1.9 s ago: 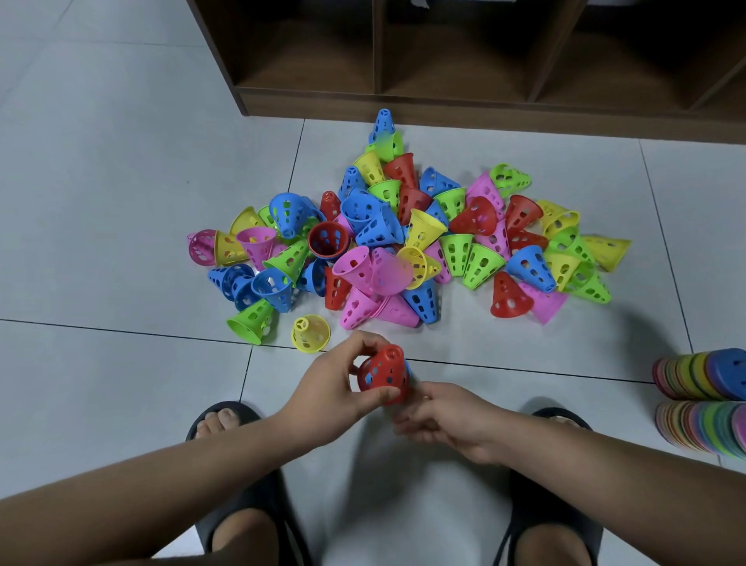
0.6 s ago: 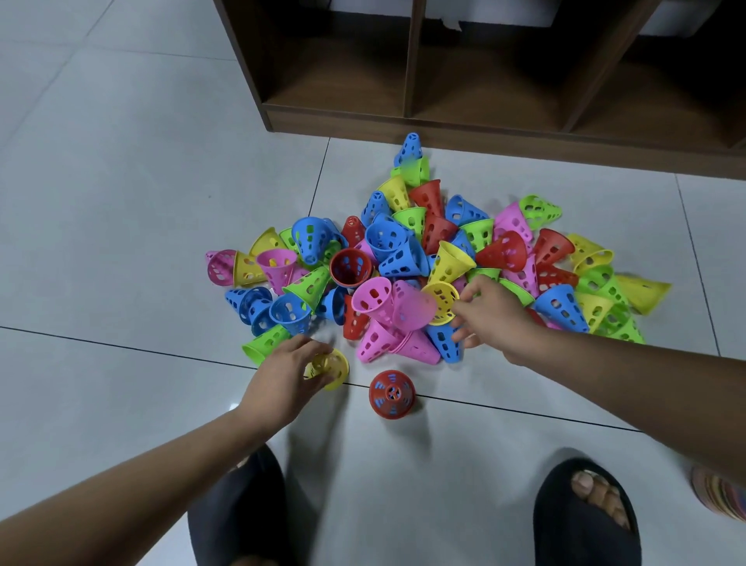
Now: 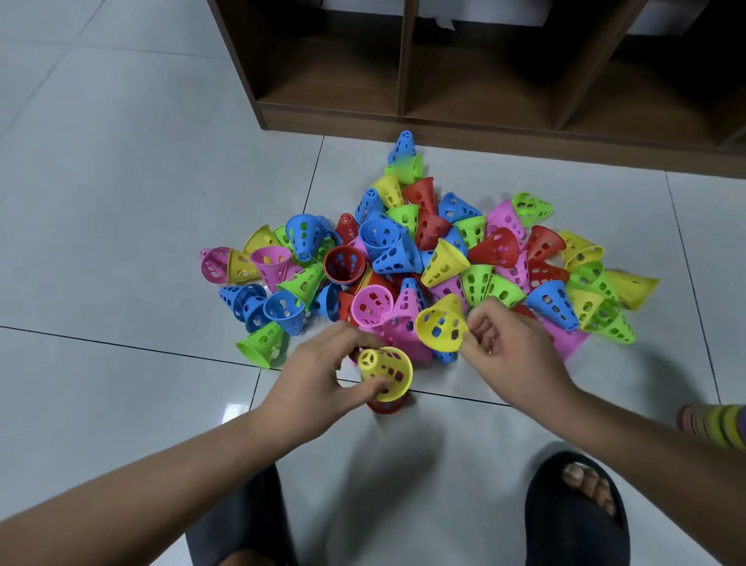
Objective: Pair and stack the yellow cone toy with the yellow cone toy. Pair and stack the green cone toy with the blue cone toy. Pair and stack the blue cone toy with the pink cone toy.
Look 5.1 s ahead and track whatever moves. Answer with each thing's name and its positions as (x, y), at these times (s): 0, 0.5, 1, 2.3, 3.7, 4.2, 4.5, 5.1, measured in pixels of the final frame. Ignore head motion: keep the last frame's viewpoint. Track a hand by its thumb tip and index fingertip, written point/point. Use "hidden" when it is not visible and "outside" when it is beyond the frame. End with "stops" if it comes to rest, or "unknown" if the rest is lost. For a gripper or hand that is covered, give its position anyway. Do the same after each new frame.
yellow cone: (385, 371) (390, 398) hidden hidden hidden hidden hidden hidden
yellow cone: (442, 326) (397, 357) (387, 390) (387, 390) hidden hidden hidden hidden
green cone: (262, 345) (262, 345) (262, 345) (308, 345) (385, 389) (385, 389) (385, 389) hidden
blue cone: (444, 355) (444, 355) (444, 355) (441, 374) hidden hidden hidden hidden
pink cone: (406, 308) (406, 308) (406, 308) (406, 308) (417, 323) (417, 341) (407, 345) (385, 386)
blue cone: (252, 305) (252, 305) (252, 305) (252, 305) (252, 305) (243, 307) (242, 322) (279, 322)
left hand: (386, 379)/(379, 349) (393, 409)/(380, 366) (309, 366)/(312, 343) (322, 363)/(313, 324) (248, 307)/(246, 306) (234, 329)/(240, 293) (245, 342)/(231, 318) (276, 340)/(265, 309)
right hand: (466, 340)/(477, 337) (433, 370)/(438, 382) (434, 393)/(428, 385) (460, 354)/(455, 364) (439, 343)/(430, 328) (445, 344)/(439, 341) (438, 351)/(435, 346) (416, 385)/(416, 375)

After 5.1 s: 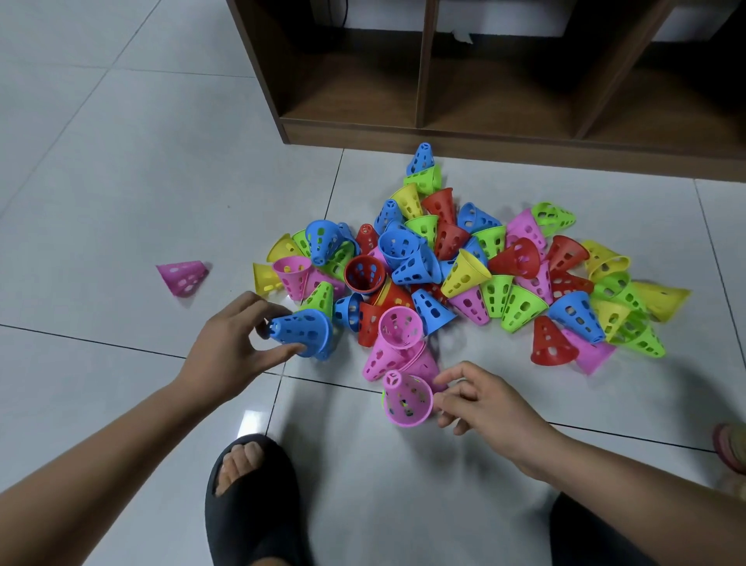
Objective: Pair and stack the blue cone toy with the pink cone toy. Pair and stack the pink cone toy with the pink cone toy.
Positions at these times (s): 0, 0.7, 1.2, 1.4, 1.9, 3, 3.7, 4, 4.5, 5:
pink cone: (407, 397) (418, 385) hidden hidden hidden hidden hidden hidden hidden hidden
blue cone: (301, 331) (401, 405) (405, 399) (405, 399) (405, 399) hidden hidden hidden hidden hidden
blue cone: hidden (274, 384) (304, 396) (299, 402) (303, 391) (405, 400) hidden hidden hidden hidden
blue cone: (294, 333) (294, 333) (294, 333) (294, 333) (294, 333) (294, 333) (340, 394) (320, 350) (389, 394) (389, 396)
pink cone: (423, 365) (423, 365) (423, 365) (423, 365) (426, 371) (451, 380) (403, 400) (385, 407) hidden hidden
left hand: (299, 349)/(288, 319) (399, 423)/(393, 383) (328, 412)/(322, 363) (314, 421)/(311, 373) (303, 409)/(306, 375) (411, 420)/(408, 379) (342, 403)/(342, 372) (331, 364)/(325, 338) (392, 403)/(392, 372) (396, 404)/(389, 374)
right hand: (437, 397)/(437, 387) (454, 401)/(438, 394) (461, 385)/(444, 378) (450, 393)/(426, 364) (442, 395)/(423, 359) (462, 356)/(459, 365) (429, 418)/(417, 390) (427, 415)/(412, 394) (445, 371)/(413, 350) (437, 342)/(432, 342)

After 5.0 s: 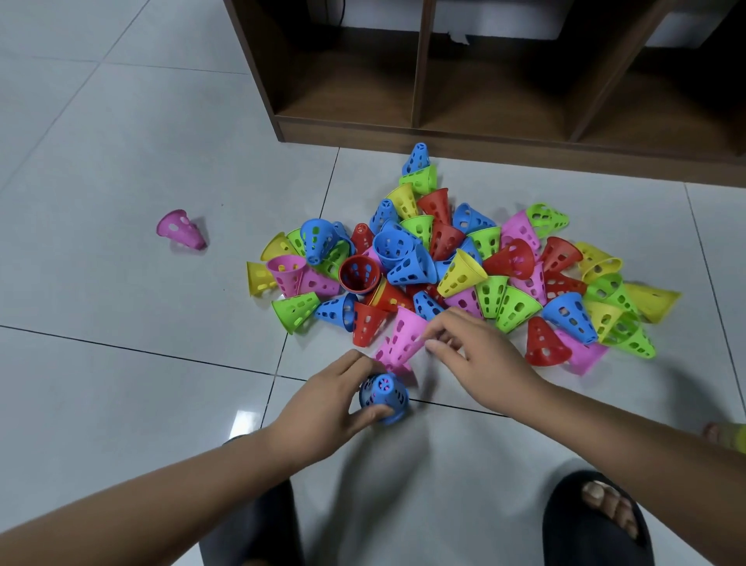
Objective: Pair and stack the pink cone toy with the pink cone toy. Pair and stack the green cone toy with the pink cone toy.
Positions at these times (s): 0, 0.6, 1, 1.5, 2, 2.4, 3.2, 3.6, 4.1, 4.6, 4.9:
blue cone: (384, 397) (382, 415) hidden hidden hidden hidden hidden hidden hidden hidden hidden
pink cone: (406, 335) (389, 382) (387, 399) (386, 403) (386, 403) (386, 403) hidden hidden hidden hidden hidden
green cone: (295, 312) (295, 312) (303, 310) (296, 351) (331, 336) (376, 362) (396, 420) hidden hidden hidden hidden
pink cone: (390, 361) (390, 361) (390, 361) (390, 361) (387, 358) (423, 354) (379, 400) (375, 398) (376, 393) (354, 339) (353, 336)
pink cone: (179, 229) (179, 229) (179, 229) (179, 229) (179, 229) (179, 229) (179, 229) (179, 229) (179, 229) (179, 229) (53, 110)
left hand: (391, 404)/(384, 375) (358, 406)/(357, 365) (307, 337)/(303, 301) (299, 366)/(291, 334) (346, 349)/(338, 317) (393, 372)/(383, 328) (358, 417)/(357, 371) (271, 331)/(268, 314) (208, 301)/(201, 285) (186, 265)/(173, 237) (191, 247)/(185, 231)
right hand: (432, 342)/(427, 342) (417, 374)/(413, 365) (423, 400)/(416, 398) (428, 373)/(408, 371) (417, 371)/(395, 368) (444, 358)/(432, 354) (418, 396)/(413, 389) (391, 362)/(386, 350) (386, 412)/(374, 385) (363, 356)/(356, 329) (360, 356)/(355, 329)

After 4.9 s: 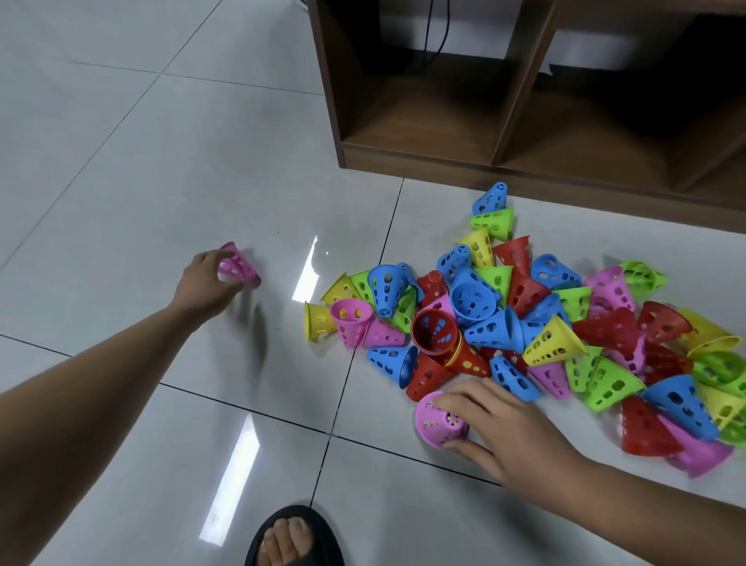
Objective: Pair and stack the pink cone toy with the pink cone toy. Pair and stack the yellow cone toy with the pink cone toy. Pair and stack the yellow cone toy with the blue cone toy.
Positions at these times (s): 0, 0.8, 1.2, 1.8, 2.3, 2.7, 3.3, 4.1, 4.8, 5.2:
pink cone: (441, 419) (462, 454) (462, 454) hidden hidden hidden hidden hidden hidden hidden
pink cone: (238, 266) (410, 335) (469, 426) (462, 443) hidden hidden hidden hidden hidden hidden
yellow cone: (554, 342) (554, 342) (554, 342) (552, 340) (464, 437) (453, 435) (447, 434) hidden hidden hidden
yellow cone: (319, 321) (319, 321) (319, 321) (319, 321) (319, 321) (319, 323) (345, 386) (465, 427) hidden hidden
blue cone: (513, 379) (513, 379) (513, 379) (513, 379) (513, 379) (513, 379) (515, 384) (516, 389) (457, 439) (457, 439)
left hand: (248, 282)/(243, 265) (378, 328)/(389, 316) (447, 453)/(446, 378) (447, 464)/(441, 412) (369, 388)/(371, 372) (325, 345)/(320, 310) (352, 406)/(345, 375) (479, 450)/(470, 400) (388, 434)/(406, 388) (452, 477)/(466, 398)
right hand: (446, 441)/(438, 406) (510, 452)/(494, 416) (558, 397)/(564, 395) (575, 355)/(579, 365) (502, 432)/(505, 466) (488, 438)/(489, 462) (519, 408)/(512, 394) (556, 413)/(536, 393) (510, 438)/(505, 428) (506, 398)/(498, 385)

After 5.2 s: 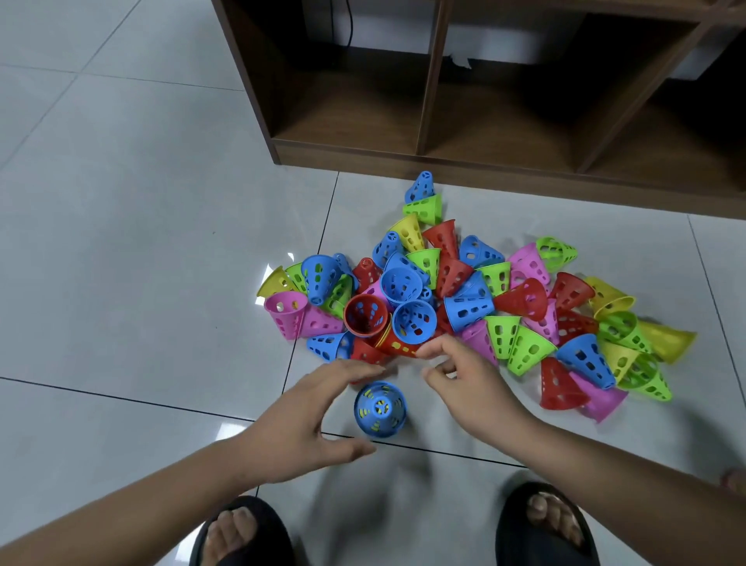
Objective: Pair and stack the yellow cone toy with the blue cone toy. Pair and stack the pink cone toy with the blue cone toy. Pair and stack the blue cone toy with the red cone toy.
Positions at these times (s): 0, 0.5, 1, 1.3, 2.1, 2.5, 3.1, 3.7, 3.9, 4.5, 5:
blue cone: (414, 321) (414, 321) (416, 327) (416, 351) (393, 441) hidden hidden hidden hidden hidden hidden
pink cone: (286, 313) (286, 313) (279, 325) (283, 318) (377, 403) (379, 409) (379, 409) (379, 409) (379, 409) (379, 409) hidden
blue cone: (467, 309) (467, 309) (467, 309) (467, 309) (467, 309) (467, 309) (465, 310) (462, 322) (458, 319) (417, 376) (373, 421)
left hand: (372, 444)/(383, 370) (294, 334)/(296, 312) (269, 335)/(265, 330) (265, 330)/(265, 341) (352, 406)/(343, 431) (345, 414)/(342, 425) (307, 306)/(293, 295) (341, 309)/(326, 282) (359, 340)/(359, 316) (347, 312)/(343, 313) (344, 323)/(348, 332)
right hand: (427, 368)/(418, 356) (430, 366)/(410, 344) (440, 344)/(435, 336) (452, 343)/(452, 334) (409, 414)/(413, 411) (439, 384)/(437, 380) (474, 327)/(473, 290) (469, 329)/(475, 307) (468, 323)/(474, 307) (446, 369)/(437, 350) (422, 371)/(429, 339)

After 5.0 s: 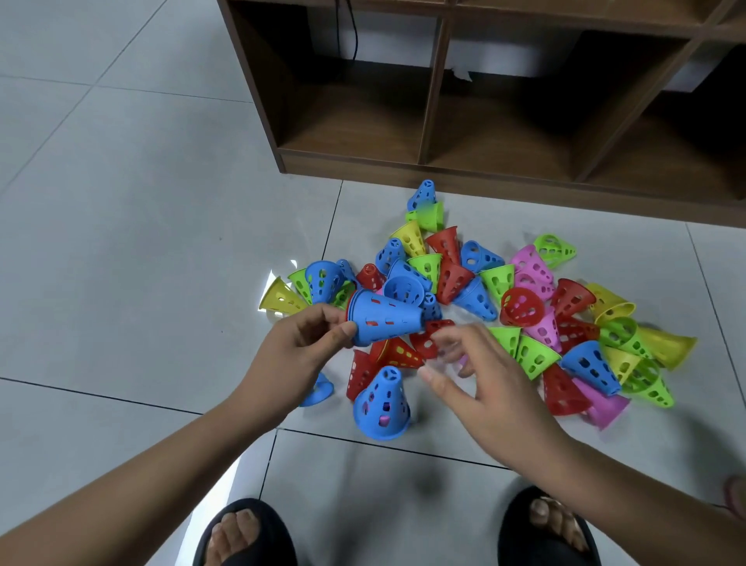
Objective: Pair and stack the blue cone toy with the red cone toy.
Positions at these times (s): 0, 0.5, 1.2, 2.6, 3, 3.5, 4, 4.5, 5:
nested blue and red cones: (382, 317) (413, 359) (405, 384) (383, 415) (383, 415) (383, 415) (383, 415) hidden hidden
blue cone: (317, 390) (317, 390) (317, 390) (262, 334) (248, 354) (297, 366) (370, 380) (382, 411) hidden
red cone: (431, 338) (431, 338) (431, 338) (431, 338) (416, 380) (410, 383) (414, 354) (396, 381) (380, 421)
left hand: (349, 326)/(353, 334) (382, 391)/(375, 387) (358, 385)/(354, 415) (236, 363)/(255, 325) (225, 378)/(241, 342) (311, 382)/(301, 350) (376, 400)/(367, 355) (385, 433)/(385, 390) (384, 429)/(381, 377)
right hand: (425, 372)/(432, 342) (429, 367)/(432, 336) (423, 402)/(427, 360) (450, 362)/(427, 323) (450, 400)/(435, 371) (439, 412)/(410, 362) (437, 363)/(439, 362) (452, 354)/(423, 380) (412, 427)/(412, 440)

